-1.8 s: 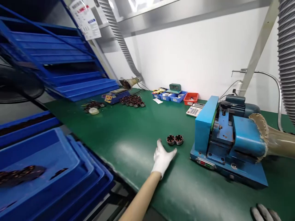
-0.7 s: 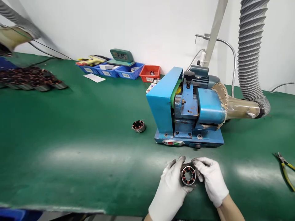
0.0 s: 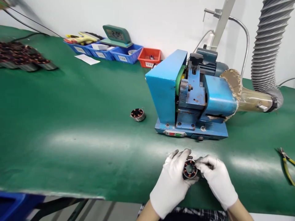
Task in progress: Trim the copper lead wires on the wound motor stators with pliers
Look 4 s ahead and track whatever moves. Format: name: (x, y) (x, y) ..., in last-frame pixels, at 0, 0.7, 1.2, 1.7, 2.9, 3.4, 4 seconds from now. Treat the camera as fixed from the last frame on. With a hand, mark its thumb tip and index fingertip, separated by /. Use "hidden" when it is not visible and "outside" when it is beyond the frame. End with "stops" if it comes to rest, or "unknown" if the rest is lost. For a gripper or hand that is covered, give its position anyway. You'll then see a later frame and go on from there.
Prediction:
copper-wound motor stator: (189, 169) (200, 176) (194, 170) (190, 168) (196, 178) (194, 173) (183, 169)
left hand: (192, 176)/(191, 152) (220, 198)/(203, 149) (198, 170)/(201, 171) (196, 175)/(198, 157) (198, 188)/(209, 168) (199, 192)/(206, 192) (187, 178)/(189, 162)
right hand: (196, 164)/(195, 168) (205, 182)/(193, 161) (214, 157)/(212, 165) (204, 169)/(197, 168) (218, 179)/(211, 178) (211, 171)/(206, 175) (235, 163)/(224, 162)

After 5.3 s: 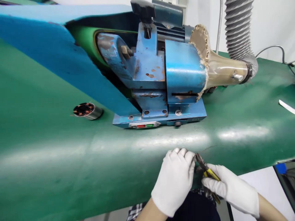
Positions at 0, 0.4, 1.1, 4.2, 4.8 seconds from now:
copper-wound motor stator: hidden hidden (174, 158) (192, 189) (185, 201)
yellow-handled cutting pliers: hidden (215, 162) (228, 146) (232, 142) hidden
left hand: (188, 161)/(192, 161) (188, 159)/(192, 160) (175, 171)/(176, 147) (187, 168)/(195, 161) (189, 183)/(194, 184)

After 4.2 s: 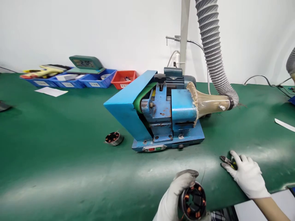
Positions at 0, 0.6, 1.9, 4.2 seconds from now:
copper-wound motor stator: (193, 201) (189, 219) (193, 212) (184, 212)
yellow-handled cutting pliers: (232, 163) hidden (234, 154) (213, 186)
left hand: (188, 182)/(195, 177) (192, 201)/(196, 202) (195, 182)/(198, 189) (190, 197)/(194, 195)

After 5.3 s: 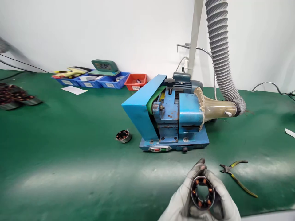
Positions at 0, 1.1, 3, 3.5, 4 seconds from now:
copper-wound motor stator: (202, 192) (206, 196) (248, 112) hidden hidden
left hand: (207, 186)/(206, 170) (199, 178)/(196, 174) unknown
right hand: (196, 202)/(201, 179) (202, 203)/(212, 181) (236, 114)/(237, 111) (220, 135)/(216, 139) (223, 156)/(223, 144)

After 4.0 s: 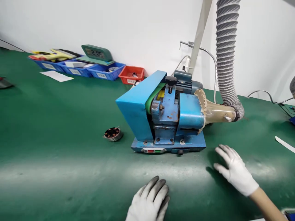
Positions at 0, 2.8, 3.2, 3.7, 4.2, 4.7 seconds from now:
copper-wound motor stator: (113, 134) (141, 177) (171, 197) (173, 198) (172, 201) (172, 201)
left hand: (163, 195)/(164, 182) (138, 188)/(141, 177) (170, 206)/(168, 174) (173, 208)/(171, 177) (177, 208)/(172, 190) (173, 209)/(173, 187)

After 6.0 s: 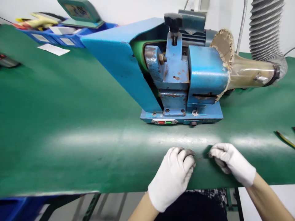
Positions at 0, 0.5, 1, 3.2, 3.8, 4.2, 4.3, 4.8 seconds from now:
copper-wound motor stator: (188, 164) (184, 163) (181, 171) hidden hidden hidden hidden hidden
yellow-handled cutting pliers: (287, 138) (287, 138) (287, 138) (288, 144) (249, 144) (246, 157) (246, 153) (242, 172)
left hand: (190, 164)/(193, 165) (188, 172)/(189, 152) (187, 193)/(195, 188) (192, 164)/(197, 158) (194, 160)/(196, 163) (206, 165)/(209, 159) (206, 163)/(207, 163) (207, 161)/(208, 164)
right hand: (212, 149)/(214, 158) (199, 161)/(191, 160) (209, 170)/(203, 180) (274, 146)/(273, 142) (252, 145)/(247, 133) (245, 166)/(243, 146) (243, 160)/(243, 142) (237, 173)/(233, 167)

